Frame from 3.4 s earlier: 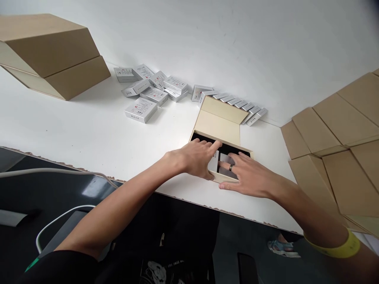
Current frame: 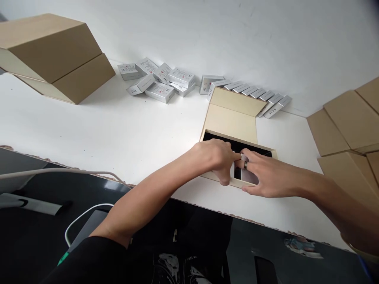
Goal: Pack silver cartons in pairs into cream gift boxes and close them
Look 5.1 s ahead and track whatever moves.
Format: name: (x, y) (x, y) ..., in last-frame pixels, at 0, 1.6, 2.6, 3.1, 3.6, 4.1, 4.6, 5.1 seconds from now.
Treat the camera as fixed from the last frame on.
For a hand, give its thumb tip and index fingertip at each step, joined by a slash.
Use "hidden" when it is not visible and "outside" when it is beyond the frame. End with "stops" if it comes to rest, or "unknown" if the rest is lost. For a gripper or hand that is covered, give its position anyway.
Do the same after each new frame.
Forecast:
cream gift box: (237, 160) (235, 160) hidden hidden hidden (23, 12) (14, 12) (17, 14)
silver carton: (231, 169) (215, 158) hidden hidden hidden hidden hidden hidden
left hand: (226, 185)/(234, 169) (204, 83)/(204, 85) unknown
right hand: (241, 186)/(252, 181) (332, 105)/(292, 112) unknown

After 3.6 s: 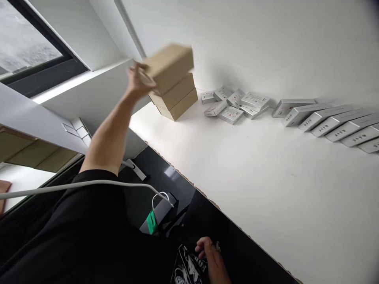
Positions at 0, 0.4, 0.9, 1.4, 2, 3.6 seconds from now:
right hand: (207, 238)/(195, 249) (200, 222)/(193, 239) (203, 226)/(194, 241) (204, 231)/(195, 244) (198, 233)/(192, 246) (199, 224)/(194, 238)

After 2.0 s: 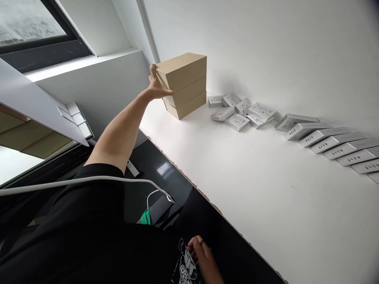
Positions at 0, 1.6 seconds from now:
right hand: (195, 237)/(187, 250) (196, 228)/(189, 241)

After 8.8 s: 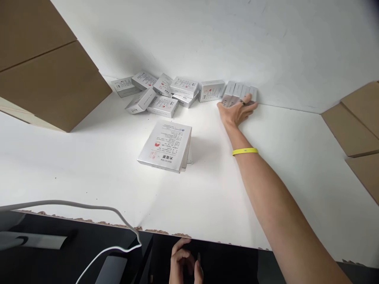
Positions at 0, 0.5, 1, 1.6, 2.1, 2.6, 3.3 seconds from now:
stack of silver cartons: (239, 95) (250, 96) (244, 127) (245, 143) (223, 119) (207, 132) (204, 122)
right hand: (222, 107)/(248, 95) (238, 107)/(263, 95) (258, 92)/(270, 84) (222, 107)/(221, 101) (224, 111)/(218, 119) (226, 114)/(208, 123) (238, 163)/(236, 167)

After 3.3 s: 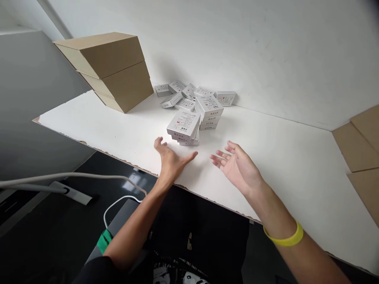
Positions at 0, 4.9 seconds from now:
left hand: (196, 153)/(165, 136) (185, 134)/(164, 114)

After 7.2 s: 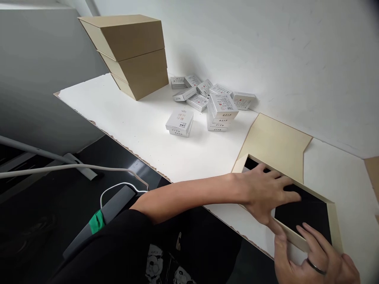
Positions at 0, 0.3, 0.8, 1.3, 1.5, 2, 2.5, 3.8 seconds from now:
cream gift box: (290, 207) (283, 200) (284, 201) (286, 208) (288, 203) (292, 196) stops
silver carton: (179, 120) (179, 120) (177, 124) (297, 192) (293, 191) (310, 221) (300, 217) hidden
silver carton: (180, 133) (180, 133) (180, 133) (180, 133) (180, 133) (180, 133) (180, 133) (294, 213)
left hand: (289, 235)/(295, 202) (197, 128)/(179, 113) (168, 98)/(174, 109) (306, 200)/(299, 179) (292, 215)/(274, 186) (291, 247)/(318, 217) (198, 123)/(175, 111) (270, 225)/(275, 189)
right hand: (282, 226)/(296, 230) (284, 226)/(298, 229) (279, 223)/(298, 229) (277, 223)/(296, 227) (278, 222)/(296, 225) (303, 242)/outside (291, 237)/(340, 255) (295, 236)/(297, 197)

